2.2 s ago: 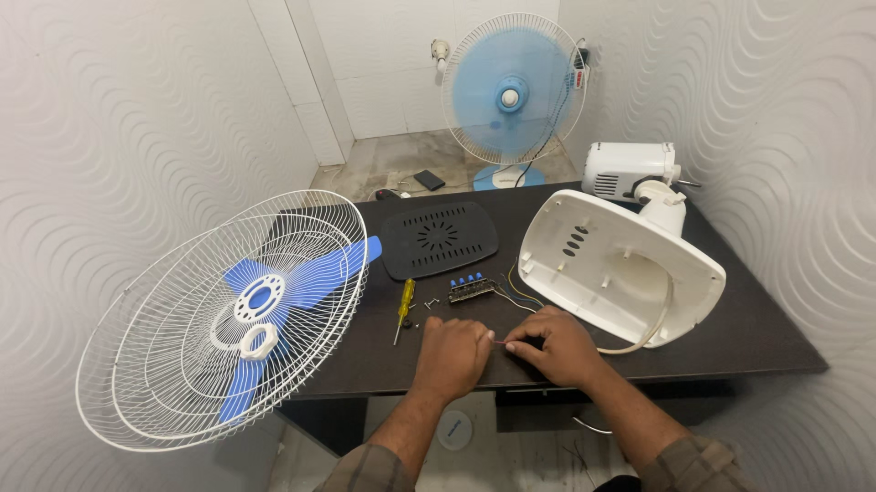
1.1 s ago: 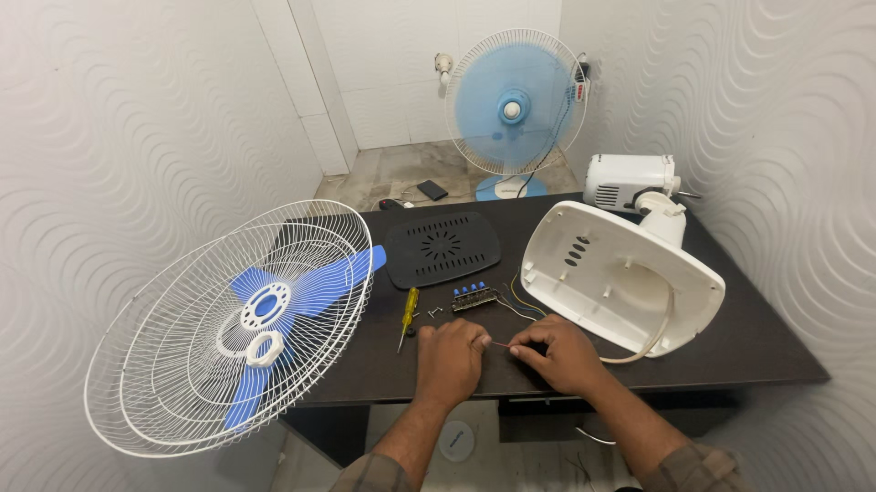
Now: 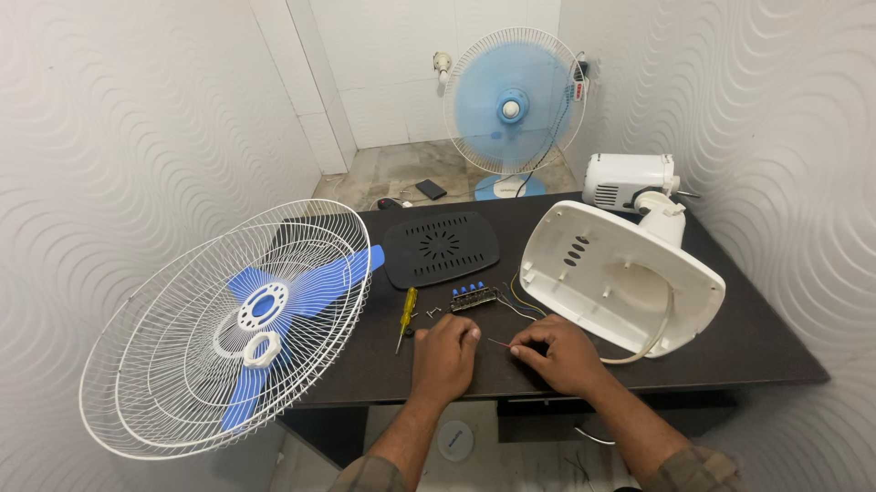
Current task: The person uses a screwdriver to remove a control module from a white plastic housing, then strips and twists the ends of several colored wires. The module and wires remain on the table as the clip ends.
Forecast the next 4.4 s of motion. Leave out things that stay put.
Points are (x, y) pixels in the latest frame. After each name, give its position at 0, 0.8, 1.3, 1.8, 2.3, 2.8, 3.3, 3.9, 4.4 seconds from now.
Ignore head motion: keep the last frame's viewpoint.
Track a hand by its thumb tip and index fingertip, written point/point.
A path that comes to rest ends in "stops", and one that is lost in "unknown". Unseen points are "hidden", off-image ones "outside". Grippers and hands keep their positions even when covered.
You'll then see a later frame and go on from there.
red wire: (501, 343) (499, 348) (503, 347) (500, 347) (497, 342) (520, 361) (502, 362) stops
white wire: (519, 312) (519, 312) (519, 312) (519, 312) (519, 312) (519, 312) (508, 326) (504, 332) (502, 331)
left hand: (477, 329)/(477, 332) (485, 335)/(481, 346) (492, 337)/(475, 344) (490, 340)/(487, 349) (470, 321)/(463, 343) (510, 372)/(498, 369) (474, 322)/(468, 314) (486, 335)/(482, 328) (484, 337)/(477, 338)
right hand: (514, 351)/(514, 347) (512, 356)/(513, 351) (514, 356)/(515, 350) (514, 355)/(513, 349) (515, 352)/(514, 345) (531, 333)/(535, 321) (529, 333)/(530, 328) (522, 340)/(530, 337) (520, 339)/(522, 339)

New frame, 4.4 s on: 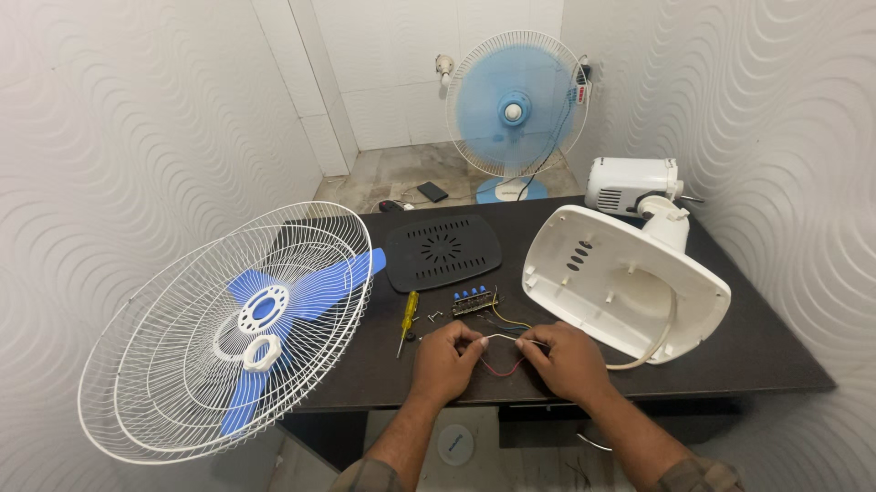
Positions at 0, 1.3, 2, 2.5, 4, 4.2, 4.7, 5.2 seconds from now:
left hand: (485, 341)/(477, 342) (480, 334)/(483, 334) (468, 327)/(463, 349) (484, 338)/(478, 340) (482, 333)/(476, 340) (479, 330)/(472, 342) (474, 330)/(461, 329) (481, 334)/(476, 336)

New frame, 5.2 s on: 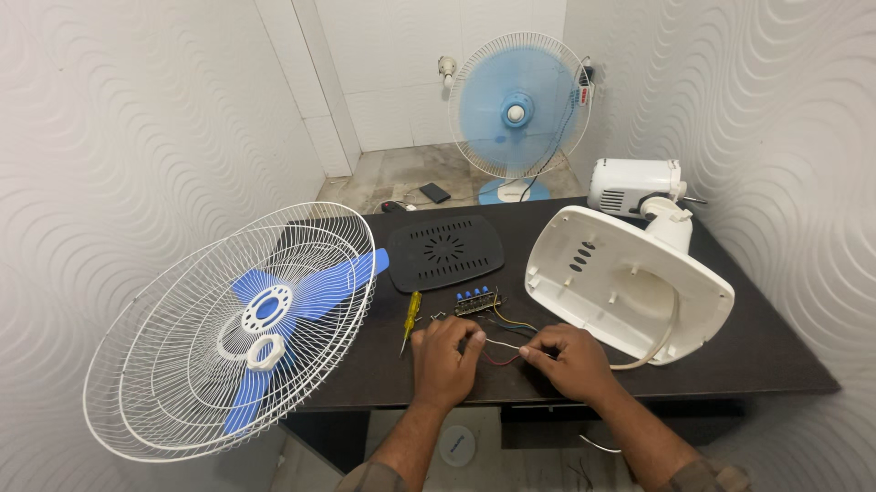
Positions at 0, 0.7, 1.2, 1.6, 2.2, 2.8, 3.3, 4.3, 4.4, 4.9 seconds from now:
left hand: (483, 334)/(478, 336) (482, 337)/(463, 344) (464, 326)/(460, 331) (491, 344)/(480, 330) (468, 331)/(464, 336) (480, 336)/(474, 339) (473, 327)/(469, 332) (486, 338)/(478, 342) (485, 336)/(477, 343) (467, 325)/(456, 352)

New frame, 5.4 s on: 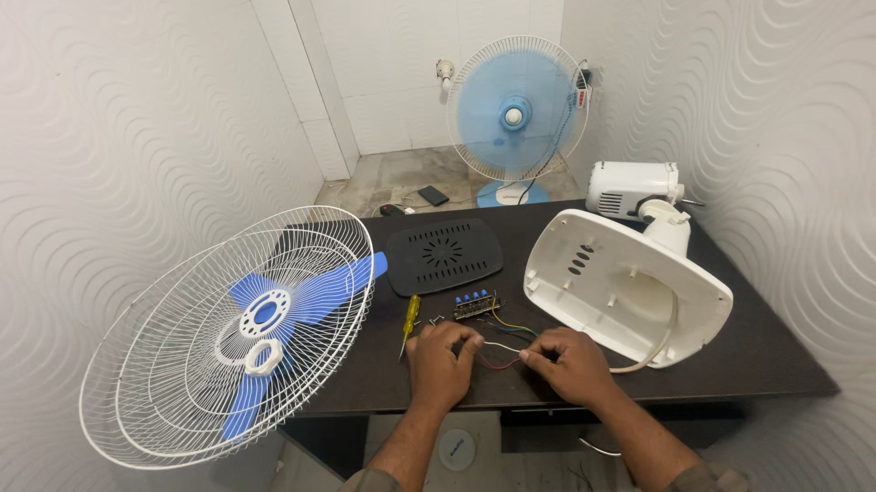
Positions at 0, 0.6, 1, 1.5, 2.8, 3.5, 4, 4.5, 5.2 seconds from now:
white wire: (501, 344) (510, 330) (521, 326) (510, 346) (508, 341) (503, 348) (499, 348) (498, 347) (505, 344)
left hand: (480, 338)/(475, 340) (477, 334)/(473, 335) (503, 367)/(490, 358) (490, 351)/(490, 354) (459, 325)/(461, 334) (491, 352)/(482, 347) (479, 342)/(470, 343) (470, 332)/(459, 353) (476, 333)/(461, 331)
right hand: (523, 355)/(531, 358) (529, 344)/(535, 351) (526, 341)/(540, 345) (515, 362)/(516, 356) (518, 365)/(522, 344) (519, 350)/(521, 354) (519, 352)/(523, 357) (519, 350)/(525, 357) (531, 347)/(533, 335)

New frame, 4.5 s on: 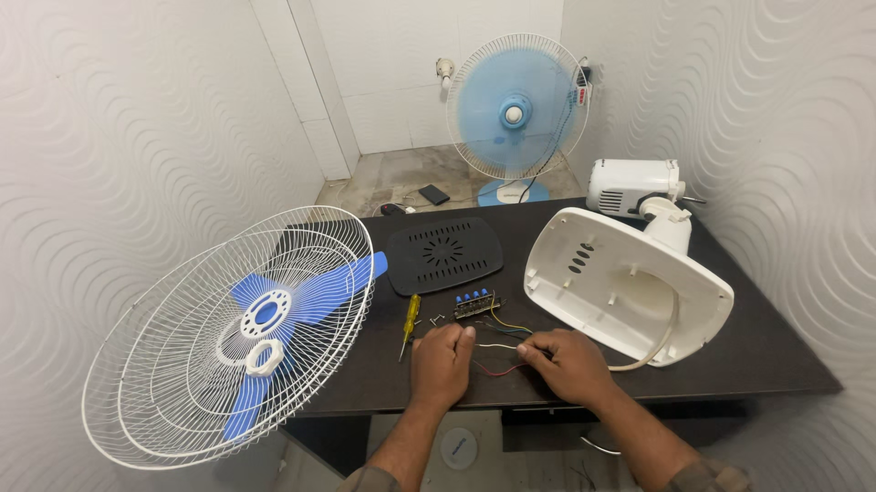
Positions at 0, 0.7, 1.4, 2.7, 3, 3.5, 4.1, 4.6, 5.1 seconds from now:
red wire: (498, 373) (498, 373) (509, 353) (512, 352) (516, 351) (532, 351) (512, 347) (503, 332) (499, 339)
left hand: (470, 331)/(460, 352) (477, 331)/(462, 330) (478, 336)/(462, 327) (491, 349)/(464, 315) (488, 349)/(462, 323) (527, 392)/(524, 350) (531, 394)/(513, 342) (505, 360)/(498, 343) (488, 344)/(481, 339)
right hand: (520, 349)/(526, 355) (532, 345)/(534, 333) (538, 334)/(538, 332) (539, 333)/(540, 327) (543, 330)/(546, 325) (540, 336)/(536, 324) (530, 349)/(529, 342) (519, 353)/(529, 350) (523, 347)/(530, 348)

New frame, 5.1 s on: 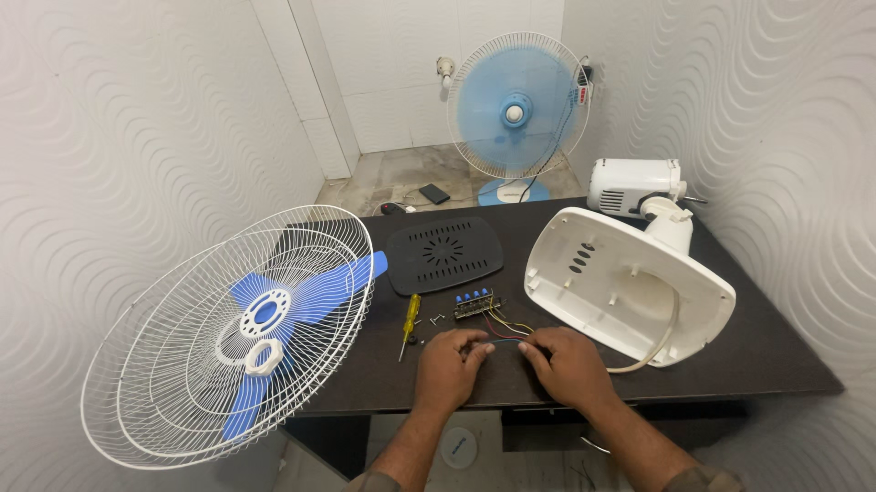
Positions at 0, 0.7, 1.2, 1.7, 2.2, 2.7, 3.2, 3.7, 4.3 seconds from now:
blue wire: (505, 340) (505, 345) (508, 357) (508, 365) (505, 358) stops
left hand: (489, 344)/(482, 339) (487, 348)/(482, 345) (494, 355)/(490, 353) (508, 367)/(502, 366) (502, 358)/(498, 361) (486, 345)/(484, 347) (504, 358)/(496, 363) (498, 348)/(486, 365) (502, 355)/(495, 358)
right hand: (523, 347)/(530, 348) (524, 345)/(527, 340) (522, 348)/(525, 343) (512, 371)/(506, 356) (513, 363)/(515, 358) (516, 360)/(518, 354) (513, 368)/(517, 363) stops

